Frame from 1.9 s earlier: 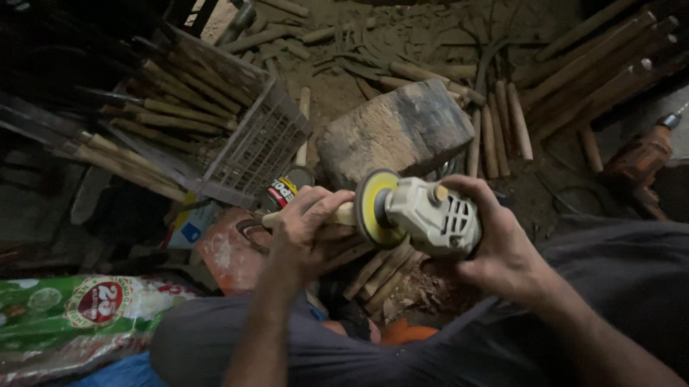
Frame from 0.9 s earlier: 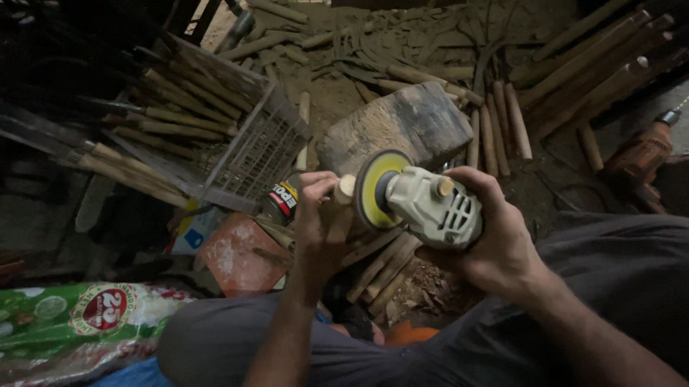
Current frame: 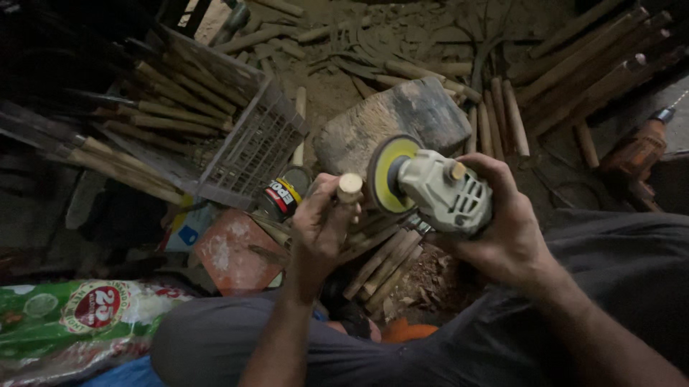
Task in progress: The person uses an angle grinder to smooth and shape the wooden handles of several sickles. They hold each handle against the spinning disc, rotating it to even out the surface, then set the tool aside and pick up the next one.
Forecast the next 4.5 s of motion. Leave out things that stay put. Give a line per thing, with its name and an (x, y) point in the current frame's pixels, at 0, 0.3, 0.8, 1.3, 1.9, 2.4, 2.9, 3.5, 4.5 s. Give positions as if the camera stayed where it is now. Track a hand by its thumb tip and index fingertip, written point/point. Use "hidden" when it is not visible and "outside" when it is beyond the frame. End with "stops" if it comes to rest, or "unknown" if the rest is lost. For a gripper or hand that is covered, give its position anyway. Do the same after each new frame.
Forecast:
angle grinder with yellow disc: (446, 198) (443, 201) (451, 193) (445, 201) (441, 198) (442, 206) (438, 205) (431, 210) (444, 198)
left hand: (352, 199)/(358, 184) (371, 222)/(357, 186) (354, 195)/(345, 172) (358, 195)/(346, 172) (348, 194)/(344, 176) (343, 196)/(351, 174) (347, 202)/(334, 180) (345, 203)/(345, 185) (339, 201)/(335, 186)
right hand: (430, 239)/(458, 160) (427, 241)/(456, 161) (430, 234)/(463, 161) (427, 247)/(454, 164) (428, 244)/(454, 169) (428, 252)/(448, 168) (424, 250)/(443, 168) (421, 258)/(437, 176) (429, 244)/(454, 162)

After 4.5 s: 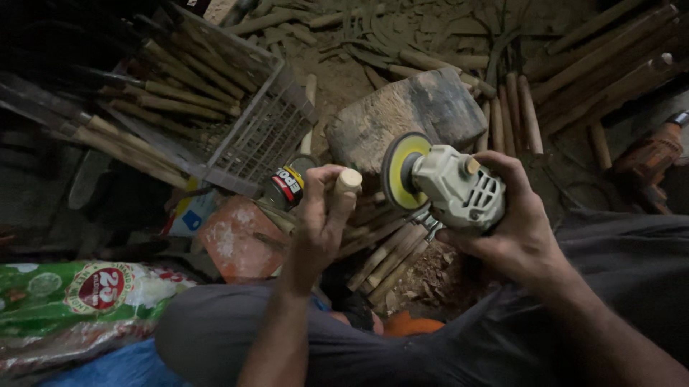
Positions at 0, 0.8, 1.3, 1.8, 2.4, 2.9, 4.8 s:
angle grinder with yellow disc: (459, 193) (441, 204) (450, 202) (471, 184) (527, 167) (501, 157) hidden
sickle with wooden handle: (339, 211) (336, 214) (340, 215) (343, 220) (332, 208) (290, 218) hidden
left hand: (350, 192)/(346, 177) (349, 192)/(353, 175) (338, 191)/(348, 175) (324, 179)/(336, 153) (238, 160)/(246, 157) (292, 190)/(288, 194) (205, 90)/(181, 100)
right hand: (440, 240)/(471, 156) (433, 253)/(453, 171) (435, 246)/(458, 164) (447, 232)/(486, 147) (485, 207)/(549, 129) (470, 197)/(522, 120) unknown

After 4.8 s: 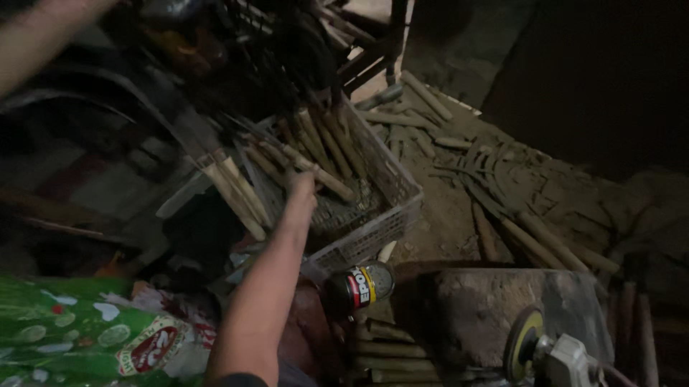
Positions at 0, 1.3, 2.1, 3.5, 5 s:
angle grinder with yellow disc: hidden outside outside (506, 384) (498, 368)
sickle with wooden handle: (282, 148) (396, 257) (364, 271) (387, 383) (358, 349)
left hand: (321, 159)/(294, 154) (462, 316)/(470, 295) (338, 260)/(365, 216) outside/(354, 367) (259, 374)/(321, 337)

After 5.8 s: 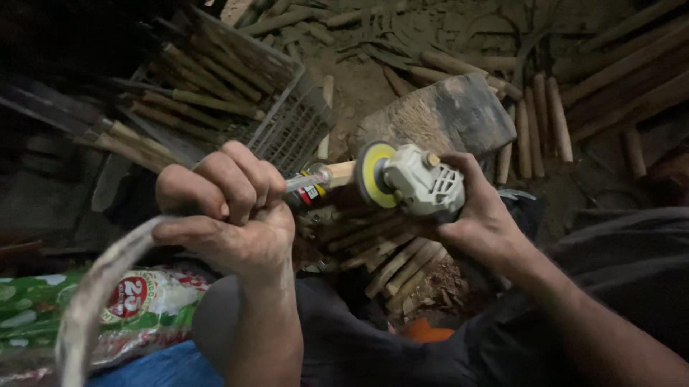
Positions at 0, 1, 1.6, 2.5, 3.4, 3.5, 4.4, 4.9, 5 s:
angle grinder with yellow disc: (426, 188) (421, 193) (434, 185) (428, 195) (450, 184) (452, 183) (435, 194) (448, 187) (439, 188)
sickle with wooden handle: (239, 200) (250, 215) (247, 209) (249, 213) (253, 202) (240, 195) (253, 217) (247, 210) (251, 208)
left hand: (160, 236)/(219, 205) (209, 216)/(247, 220) (196, 205)/(235, 220) (172, 205)/(238, 216) (167, 191)/(229, 206) (153, 181)/(216, 193) (165, 220)/(246, 223) (163, 208)/(237, 220) (167, 210)/(237, 221)
right hand: (410, 234)/(433, 160) (409, 241)/(430, 164) (417, 231)/(439, 156) (414, 245)/(434, 165) (428, 208)/(452, 155) (433, 218)/(462, 154) (420, 244)/(444, 161) (423, 229)/(445, 157) (424, 237)/(446, 160)

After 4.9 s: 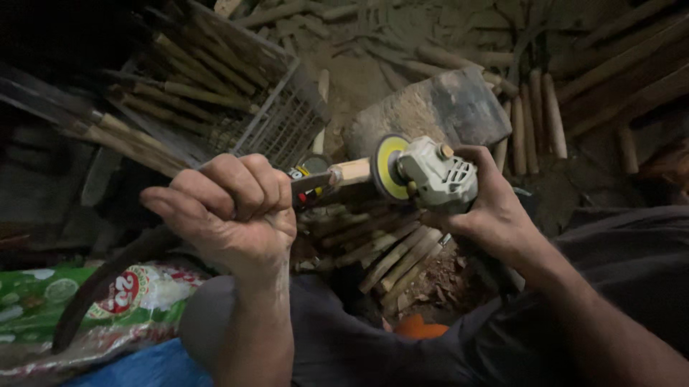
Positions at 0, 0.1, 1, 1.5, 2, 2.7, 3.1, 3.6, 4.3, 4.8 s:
angle grinder with yellow disc: (442, 183) (433, 183) (470, 193) (494, 169) (483, 170) (467, 155) (512, 163) (469, 167) (438, 186) (437, 182)
sickle with wooden handle: (239, 204) (243, 202) (241, 189) (427, 216) (442, 222) (440, 224) (326, 219) (248, 200) (241, 203) (238, 204)
left hand: (153, 201)/(229, 214) (157, 203)/(229, 215) (131, 175)/(200, 188) (477, 240)/(452, 198) (477, 251)/(455, 206) (485, 252)/(461, 201) (347, 234)/(355, 200) (155, 185)/(208, 160) (178, 170)/(221, 162) (172, 169)/(216, 161)
right hand: (418, 225)/(440, 152) (419, 232)/(441, 155) (451, 197)/(472, 148) (497, 157)/(495, 117) (495, 169)/(473, 143) (476, 144)/(463, 120) (515, 151)/(515, 107) (450, 200)/(479, 131) (427, 227)/(447, 151) (426, 228)/(446, 149)

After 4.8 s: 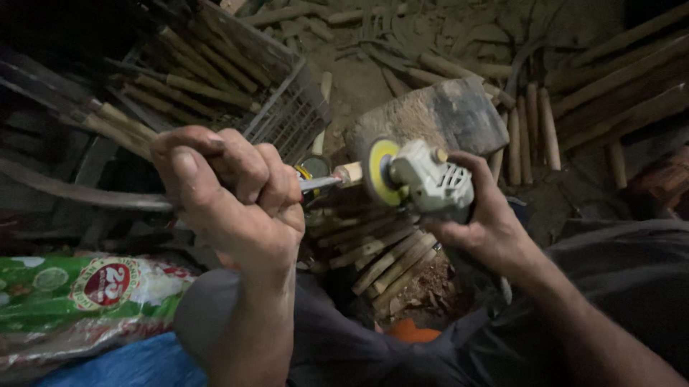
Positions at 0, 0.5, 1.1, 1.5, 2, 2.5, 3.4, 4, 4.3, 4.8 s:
angle grinder with yellow disc: (436, 187) (441, 184) (431, 186) (435, 187) (451, 184) (423, 201) (433, 194) (424, 201) (455, 187) (446, 192)
sickle with wooden handle: (242, 197) (237, 185) (238, 194) (239, 195) (230, 194) (225, 198) (228, 204) (232, 203) (232, 202) (223, 177)
left hand: (178, 157)/(222, 153) (149, 159)/(196, 153) (155, 163)/(202, 164) (160, 168)/(202, 165) (155, 159)/(193, 148) (147, 168)/(207, 147) (163, 163)/(210, 146) (167, 166)/(210, 152) (159, 177)/(202, 146) (101, 181)/(179, 140)
right hand: (423, 231)/(445, 155) (423, 209)/(448, 152) (411, 227)/(438, 154) (417, 226)/(440, 153) (432, 204)/(457, 152) (417, 246)/(437, 169) (419, 239)/(444, 163) (420, 246)/(438, 167) (436, 212)/(463, 156) (431, 219)/(456, 163)

